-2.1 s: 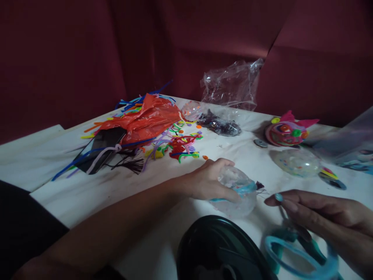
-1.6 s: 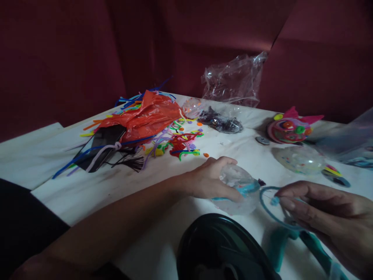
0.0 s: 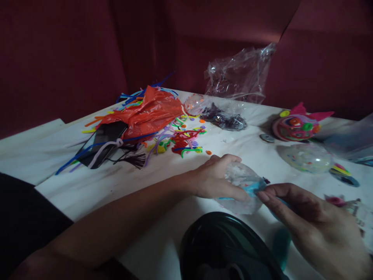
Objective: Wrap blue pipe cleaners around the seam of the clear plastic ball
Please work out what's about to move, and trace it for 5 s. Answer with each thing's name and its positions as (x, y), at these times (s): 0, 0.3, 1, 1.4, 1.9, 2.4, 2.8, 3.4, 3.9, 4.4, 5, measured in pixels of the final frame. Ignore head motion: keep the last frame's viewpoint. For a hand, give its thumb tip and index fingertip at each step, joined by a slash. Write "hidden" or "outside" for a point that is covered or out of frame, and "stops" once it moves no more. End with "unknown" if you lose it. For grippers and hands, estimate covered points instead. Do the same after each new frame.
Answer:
light blue pipe cleaner: hidden (261, 188) (316, 198) (321, 199) (317, 199) (318, 200) (319, 201) (341, 212) (349, 204) (303, 237) (294, 234)
left hand: (251, 203)/(239, 160) (252, 204)/(239, 160) (252, 204)/(240, 160) (253, 206)/(241, 161) (254, 196)/(242, 163) (249, 209)/(242, 161) (253, 207)/(243, 162) (252, 212)/(243, 164) (254, 212)/(243, 164) (252, 212)/(243, 165) (248, 211)/(244, 167)

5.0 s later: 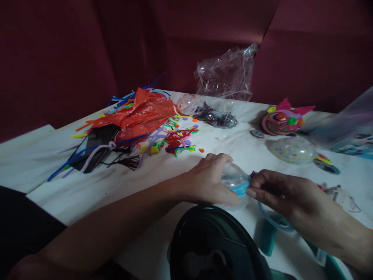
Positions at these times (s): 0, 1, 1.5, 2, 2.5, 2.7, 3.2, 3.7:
light blue pipe cleaner: (273, 220) (271, 224) (266, 221) (271, 218) (276, 216) (277, 217) (271, 209) (263, 215)
left hand: (234, 203)/(232, 162) (237, 201)/(232, 160) (237, 200)/(236, 162) (236, 200)/(232, 160) (235, 199)/(230, 160) (235, 199)/(231, 161) (236, 194)/(230, 160) (237, 195)/(232, 159)
right hand: (248, 186)/(252, 197) (246, 187)/(249, 186) (245, 187)/(249, 184) unknown

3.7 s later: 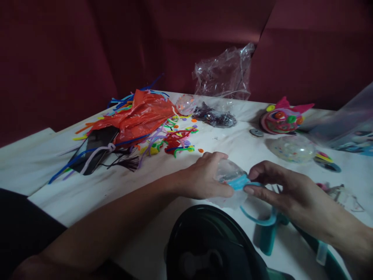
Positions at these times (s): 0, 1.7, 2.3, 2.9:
left hand: (235, 194)/(231, 159) (229, 202)/(227, 157) (226, 195)/(226, 157) (239, 180)/(229, 159)

